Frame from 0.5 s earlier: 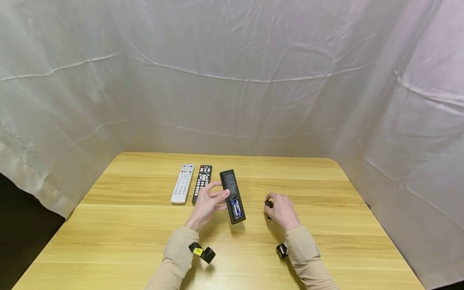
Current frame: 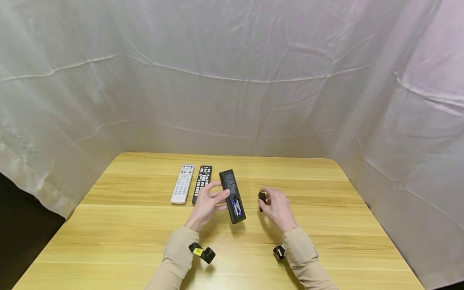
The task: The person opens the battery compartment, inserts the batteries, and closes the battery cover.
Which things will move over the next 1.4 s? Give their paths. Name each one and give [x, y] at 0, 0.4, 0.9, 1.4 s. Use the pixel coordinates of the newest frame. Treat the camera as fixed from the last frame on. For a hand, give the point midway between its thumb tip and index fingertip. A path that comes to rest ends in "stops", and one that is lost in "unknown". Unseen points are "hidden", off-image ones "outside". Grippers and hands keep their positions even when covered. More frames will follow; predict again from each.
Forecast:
black battery cover: [262, 201] [255, 198] [246, 199] [241, 201]
right hand: [260, 196] [253, 194] [245, 195] [240, 198]

